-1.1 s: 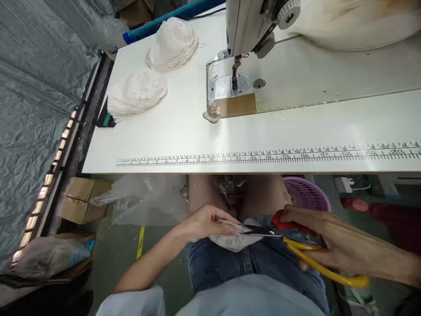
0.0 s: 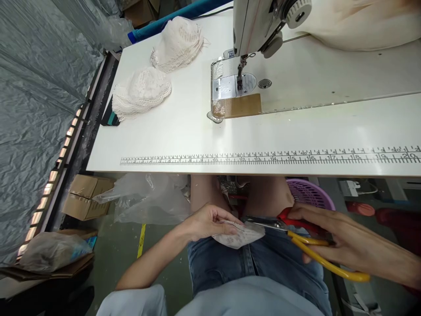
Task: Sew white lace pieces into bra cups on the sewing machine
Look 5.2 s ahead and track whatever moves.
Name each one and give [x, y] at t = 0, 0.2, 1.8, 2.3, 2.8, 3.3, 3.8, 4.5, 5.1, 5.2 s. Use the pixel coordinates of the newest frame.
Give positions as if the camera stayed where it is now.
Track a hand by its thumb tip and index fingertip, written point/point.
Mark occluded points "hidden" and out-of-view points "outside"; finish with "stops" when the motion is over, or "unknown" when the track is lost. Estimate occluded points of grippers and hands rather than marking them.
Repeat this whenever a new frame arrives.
scissors with red and yellow handles: [301, 235] [315, 236] [292, 237] [294, 235] [295, 233] [296, 230] [293, 230] [291, 230] [292, 230] [297, 229]
right hand: [296, 244]/[281, 219] [305, 246]/[287, 212] [291, 245]/[277, 228] unknown

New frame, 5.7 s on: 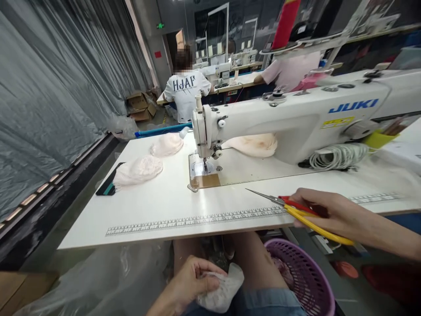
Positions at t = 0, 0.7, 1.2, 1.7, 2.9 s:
scissors with red and yellow handles: [296, 209] [280, 184] stops
white lace cup piece: [222, 290] [234, 299] [230, 295] [229, 301] [226, 302]
left hand: [224, 286]/[226, 276] [242, 290]/[236, 257] [232, 297]/[232, 288] [231, 301]/[230, 296] [223, 311]/[226, 295]
right hand: [290, 215]/[291, 211] [238, 302]/[236, 291] [232, 287]/[240, 294] [227, 288]/[237, 296] [232, 302]/[230, 288]

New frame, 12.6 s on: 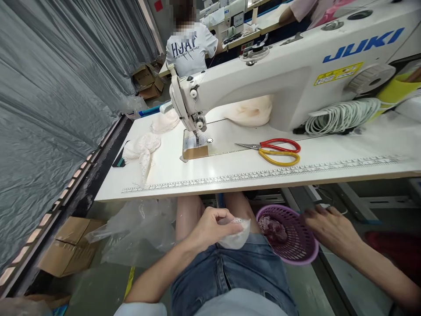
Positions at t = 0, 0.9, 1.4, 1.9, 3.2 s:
white lace cup piece: [236, 233] [205, 235] [206, 228] [187, 208] [190, 161]
left hand: [246, 226]/[237, 231] [209, 232]/[207, 232] [209, 226]/[209, 226] [193, 190]/[191, 193] [195, 147]/[189, 145]
right hand: [288, 216]/[297, 226] [209, 226]/[217, 234] [207, 219]/[217, 225] [194, 185]/[202, 192] [204, 148]/[198, 150]

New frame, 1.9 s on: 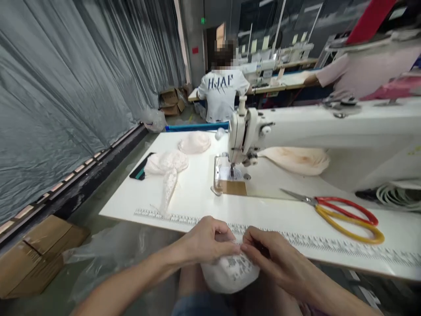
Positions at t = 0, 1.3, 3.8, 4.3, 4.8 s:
white lace cup piece: [230, 269] [223, 194] hidden hidden [272, 232]
left hand: [242, 243]/[235, 245] [229, 178]/[223, 174] unknown
right hand: [241, 235]/[250, 248] [245, 183]/[235, 183] unknown

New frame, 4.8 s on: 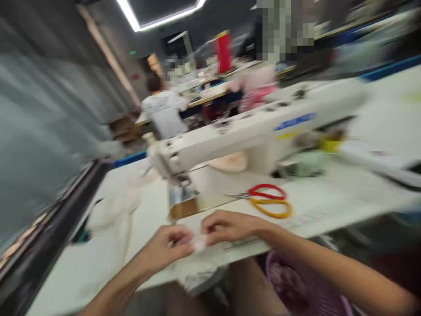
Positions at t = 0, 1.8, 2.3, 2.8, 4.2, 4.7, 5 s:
white lace cup piece: [124, 233] [86, 264] outside outside outside outside outside

